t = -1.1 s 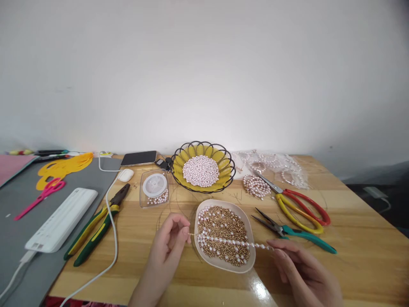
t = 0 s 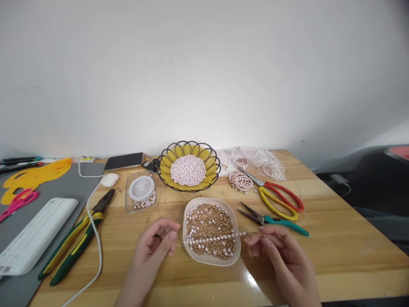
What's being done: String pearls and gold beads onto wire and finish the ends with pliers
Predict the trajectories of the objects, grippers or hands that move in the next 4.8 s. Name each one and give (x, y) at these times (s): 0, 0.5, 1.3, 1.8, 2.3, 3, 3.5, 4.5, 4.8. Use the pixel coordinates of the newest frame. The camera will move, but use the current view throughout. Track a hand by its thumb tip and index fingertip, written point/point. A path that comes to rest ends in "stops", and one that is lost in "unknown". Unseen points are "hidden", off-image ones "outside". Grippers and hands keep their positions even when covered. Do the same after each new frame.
wire strand of pearls and gold beads: (215, 239) (216, 241) (210, 254) (175, 274) (164, 258) (181, 272) (192, 233) stops
left hand: (174, 229)/(177, 229) (195, 248)/(197, 252) (221, 262)/(235, 244) (184, 217)/(186, 239) (163, 210)/(169, 228) (189, 221)/(190, 257) (196, 224)/(191, 258) (195, 226)/(190, 263) (194, 227)/(191, 265)
right hand: (265, 235)/(260, 231) (227, 262)/(221, 263) (212, 255)/(218, 264) (206, 202)/(210, 207) (199, 207)/(202, 207) (199, 215)/(208, 227) (198, 225)/(209, 237) (197, 233)/(212, 243) (199, 233)/(211, 242)

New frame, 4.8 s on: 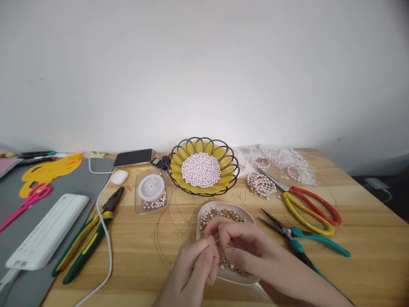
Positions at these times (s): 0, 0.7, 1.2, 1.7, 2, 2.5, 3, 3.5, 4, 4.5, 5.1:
wire strand of pearls and gold beads: (210, 246) (209, 245) (208, 245) (208, 245) (207, 245) (209, 245) (209, 246) (210, 246) (201, 264) (199, 262) (199, 259)
left hand: (213, 242)/(208, 284) (213, 244)/(207, 281) (211, 244)/(207, 283) (210, 242)/(207, 283) (212, 242)/(207, 282) (212, 244)/(208, 282) (214, 244)/(207, 282) (214, 244)/(207, 281) (215, 242)/(208, 274) (210, 240)/(211, 268) (207, 238)/(214, 259)
right hand: (220, 252)/(234, 262) (221, 258)/(238, 268) (222, 254)/(237, 264) (217, 257)/(235, 267) (219, 256)/(240, 267) (219, 260)/(243, 269) (221, 258)/(241, 268) (219, 255)/(238, 268) (218, 253)/(234, 265) (213, 249)/(226, 261) (213, 235)/(216, 253)

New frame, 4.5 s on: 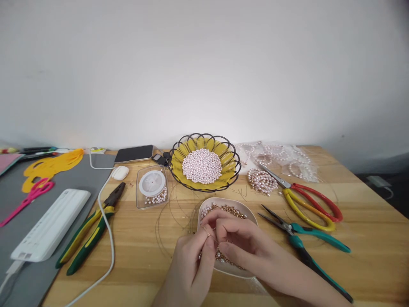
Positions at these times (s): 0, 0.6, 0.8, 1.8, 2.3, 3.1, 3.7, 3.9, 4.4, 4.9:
wire strand of pearls and gold beads: (200, 255) (199, 252) (209, 250) (209, 262) (205, 254) (205, 245) (207, 244) (201, 239) (200, 245) (197, 241)
left hand: (210, 235)/(211, 261) (208, 232)/(214, 253) (206, 230)/(211, 253) (196, 224)/(203, 251) (199, 221)/(212, 228) (196, 225)/(207, 231) (199, 221)/(211, 223) (212, 230)/(215, 225) (213, 235)/(217, 248) (204, 229)/(208, 243)
right hand: (214, 243)/(227, 255) (214, 229)/(217, 247) (212, 230)/(216, 247) (209, 230)/(208, 247) (212, 225)/(208, 237) (212, 225)/(210, 234) (219, 219)/(220, 229) (218, 220)/(222, 229) (216, 222)/(220, 235) (201, 220)/(204, 218)

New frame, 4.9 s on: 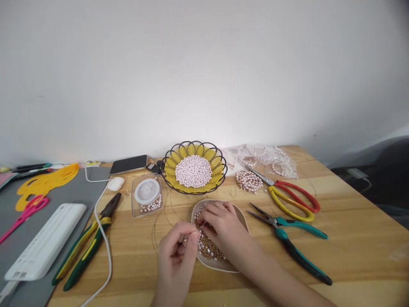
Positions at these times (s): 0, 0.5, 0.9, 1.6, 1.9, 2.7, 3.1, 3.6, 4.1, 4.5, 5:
left hand: (195, 229)/(200, 243) (193, 228)/(199, 242) (193, 228)/(199, 243) (193, 228)/(201, 243) (195, 229)/(202, 246) (195, 230)/(198, 250) (190, 228)/(196, 242) (193, 228)/(198, 244) (195, 236)/(198, 255) (197, 241)/(199, 262) (203, 244)/(204, 264)
right hand: (195, 223)/(198, 221) (200, 216)/(202, 220) (205, 222)/(201, 223) (211, 220)/(210, 214) (209, 224)/(209, 217) (208, 225)/(207, 228) (211, 216)/(204, 219) (197, 226)/(201, 227) (213, 223)/(211, 216) (215, 237)/(213, 224) (211, 243)/(210, 232)

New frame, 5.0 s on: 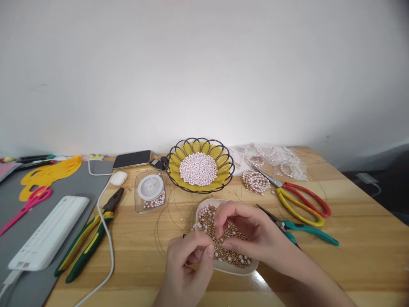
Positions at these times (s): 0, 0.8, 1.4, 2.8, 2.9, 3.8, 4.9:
left hand: (208, 244)/(209, 264) (212, 243)/(212, 263) (213, 246)/(214, 266) (213, 237)/(213, 246) (212, 238)/(212, 252) (206, 240)/(211, 253) (212, 237)/(214, 253)
right hand: (219, 244)/(219, 233) (213, 249)/(219, 246) (215, 249)/(215, 244) (215, 232)/(216, 241) (215, 233)/(218, 241) (226, 217)/(226, 226) (214, 217)/(218, 227)

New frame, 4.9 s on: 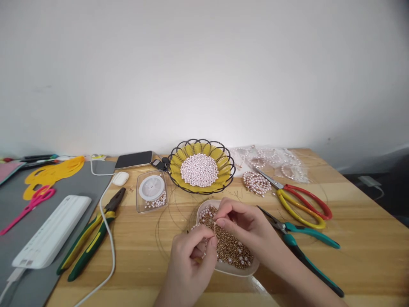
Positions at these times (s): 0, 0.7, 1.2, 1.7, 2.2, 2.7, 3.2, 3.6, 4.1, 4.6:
wire strand of pearls and gold beads: (204, 250) (205, 248) (206, 242) (205, 240) (205, 239) (208, 239) (209, 240) stops
left hand: (212, 237)/(214, 253) (216, 236)/(220, 248) (197, 228)/(205, 230) (193, 226)/(202, 233) (198, 230)/(203, 235) (200, 232)/(203, 242) (203, 236)/(201, 244) (204, 236)/(200, 245) (205, 236)/(199, 245) (205, 235)/(204, 241)
right hand: (215, 218)/(219, 227) (229, 202)/(230, 211) (214, 222)/(220, 229) (215, 221)/(219, 230) (217, 218)/(222, 229) (215, 228)/(219, 235) (214, 232)/(217, 237) (215, 232)/(218, 237) (215, 230)/(220, 237) (213, 235)/(216, 240)

